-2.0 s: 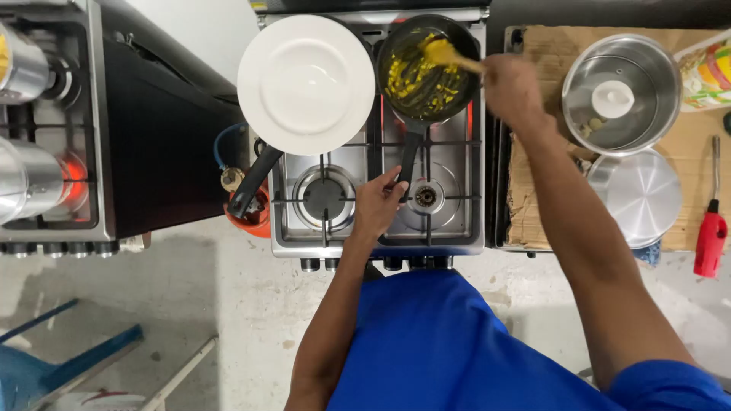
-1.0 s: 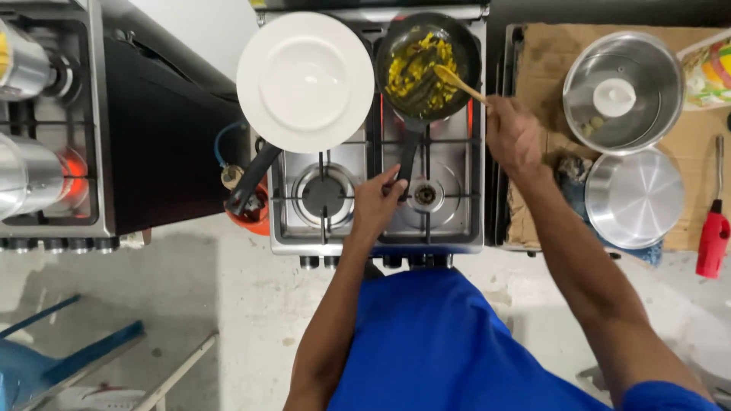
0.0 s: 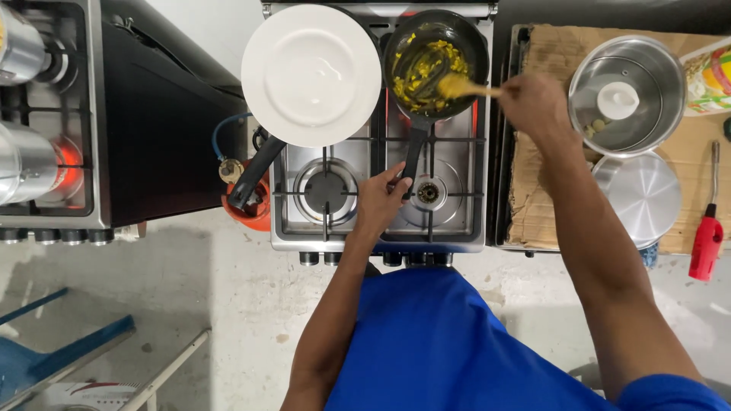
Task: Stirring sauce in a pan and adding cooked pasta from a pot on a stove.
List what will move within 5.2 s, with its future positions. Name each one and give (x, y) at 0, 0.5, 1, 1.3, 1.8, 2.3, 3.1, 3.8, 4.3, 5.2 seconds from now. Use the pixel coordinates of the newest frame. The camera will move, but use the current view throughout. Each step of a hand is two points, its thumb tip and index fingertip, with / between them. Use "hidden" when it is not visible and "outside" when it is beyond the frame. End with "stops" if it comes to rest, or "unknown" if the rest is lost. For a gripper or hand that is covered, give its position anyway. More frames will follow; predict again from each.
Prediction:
wooden spoon: (473, 89) (434, 71) (448, 90) (481, 55) (438, 86) (483, 73) (445, 94) (483, 100) (469, 66) (471, 99)
right hand: (506, 91)/(498, 89) (461, 73)/(457, 75) (475, 92)/(468, 91) (510, 61)/(505, 65) (466, 87)/(463, 95) (508, 79)/(501, 81) (474, 96)/(467, 91) (509, 102)/(506, 100) (494, 73)/(488, 80) (486, 126)/(487, 121)

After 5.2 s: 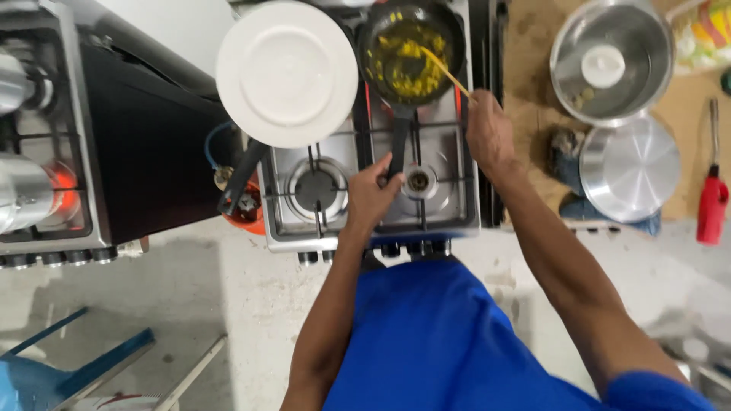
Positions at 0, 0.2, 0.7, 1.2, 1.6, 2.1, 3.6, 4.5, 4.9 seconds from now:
wooden spoon: (450, 76) (440, 69) (440, 63) (451, 61) (436, 93) (429, 96) stops
blue and brown oven mitt: (583, 191) (583, 191) (583, 191) (583, 191) (583, 191) (583, 191) (583, 191) outside (478, 391)
left hand: (402, 172)/(390, 148) (400, 174)/(388, 150) (403, 175)/(391, 151) (401, 174)/(389, 151) (399, 183)/(387, 158) (360, 231)/(353, 207) (512, 271)/(510, 261) (526, 286)/(504, 253) (430, 348)/(425, 309)
right hand: (469, 103)/(470, 98) (473, 100)/(471, 97) (472, 95)/(469, 93) (472, 90)/(470, 83) (441, 120)/(445, 108) (425, 131)/(438, 120) unknown

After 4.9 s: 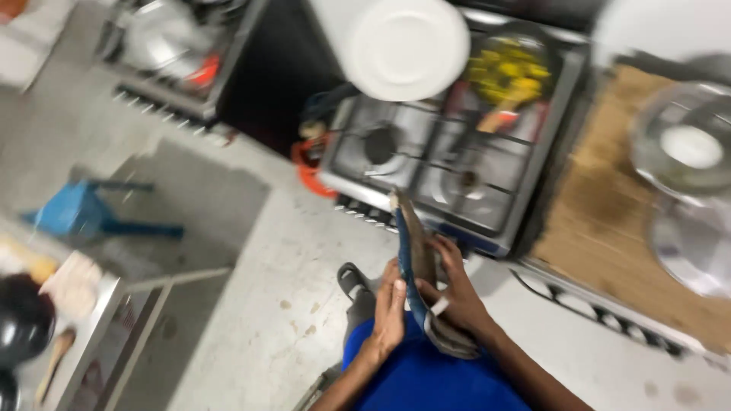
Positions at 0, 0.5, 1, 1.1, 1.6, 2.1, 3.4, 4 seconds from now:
wooden spoon: (506, 106) (506, 106) (506, 106) (506, 106) (506, 106) (506, 106) (506, 106) (325, 113)
black frying pan: (512, 69) (512, 69) (512, 69) (512, 69) (512, 69) (512, 69) (498, 73) (325, 68)
blue and brown oven mitt: (426, 277) (260, 247) (95, 34) (104, 15) (171, 37) (139, 6) (620, 286) (574, 84)
lidded aluminium pot with wire handle: (163, 39) (163, 39) (163, 39) (163, 39) (163, 39) (147, 33) (554, 265) (536, 85)
left hand: (400, 284)/(413, 261) (157, 282)/(205, 248) (126, 222)/(154, 213) (104, 212)/(135, 206) (100, 192)/(123, 191) (104, 173)/(126, 174) (427, 146)/(427, 162) (266, 167)/(282, 177)
right hand: (416, 284)/(426, 244) (264, 226)/(264, 218) outside (78, 4)/outside outside outside (610, 269)/(659, 241) (578, 50)/(593, 34)

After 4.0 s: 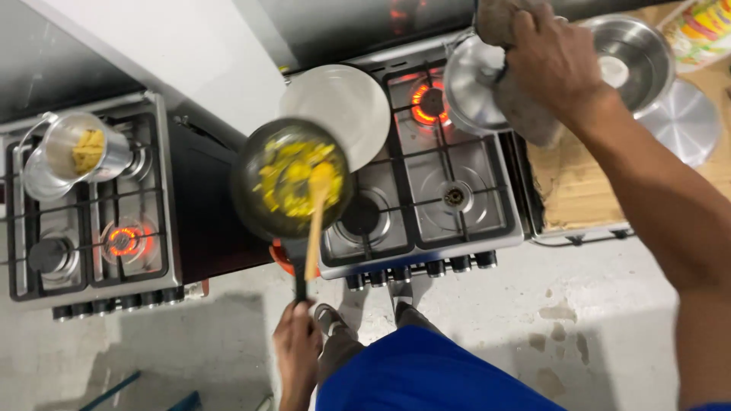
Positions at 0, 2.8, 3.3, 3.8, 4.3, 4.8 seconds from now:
wooden spoon: (316, 217) (110, 263) stops
black frying pan: (292, 178) (100, 233) stops
blue and brown oven mitt: (523, 71) (561, 250) (586, 182) stops
lidded aluminium pot with wire handle: (485, 86) (442, 79) stops
left hand: (300, 307)/(319, 305) (126, 347)/(129, 351) (306, 382)/(307, 382) (256, 402)/(260, 394) (186, 403)/(193, 393) (165, 379)/(175, 369)
right hand: (519, 46)/(525, 28) (558, 237)/(589, 224) (460, 251)/(465, 241) (305, 347)/(298, 337) (201, 398)/(203, 390) (193, 330)/(193, 323)

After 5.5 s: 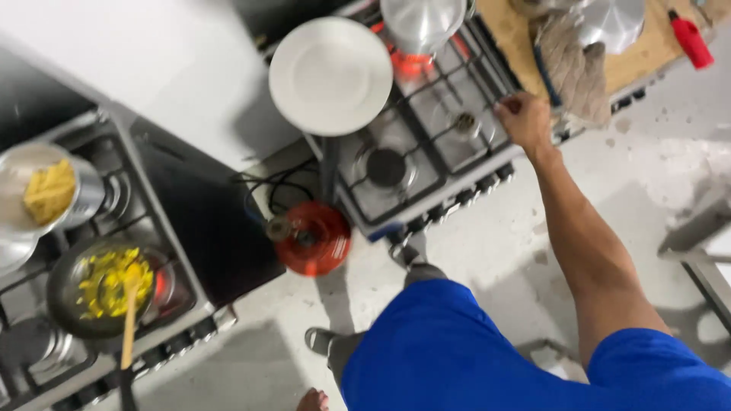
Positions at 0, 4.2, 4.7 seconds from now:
left hand: (321, 381)/(326, 380) (402, 362)/(400, 361) (401, 357)/(399, 356)

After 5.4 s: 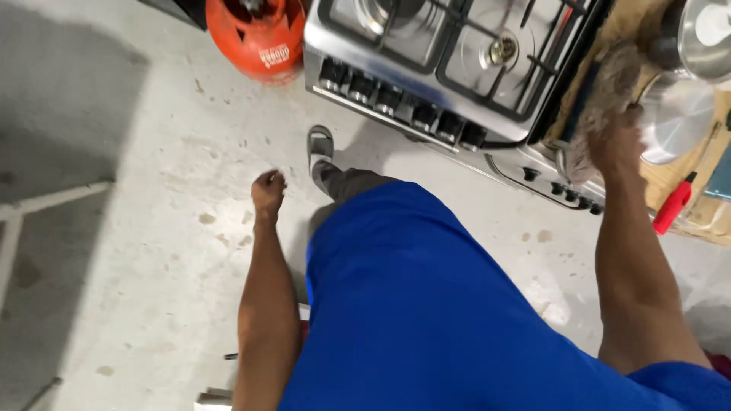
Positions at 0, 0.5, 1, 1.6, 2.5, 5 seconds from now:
left hand: (281, 174)/(278, 172) (367, 217)/(370, 214) (377, 219)/(379, 214) (413, 246)/(386, 218) (402, 237)/(377, 202) unknown
right hand: (591, 132)/(605, 114) (471, 226)/(458, 206) (445, 215)/(435, 201) (436, 204)/(441, 182) (414, 197)/(404, 172) (336, 331)/(323, 297)

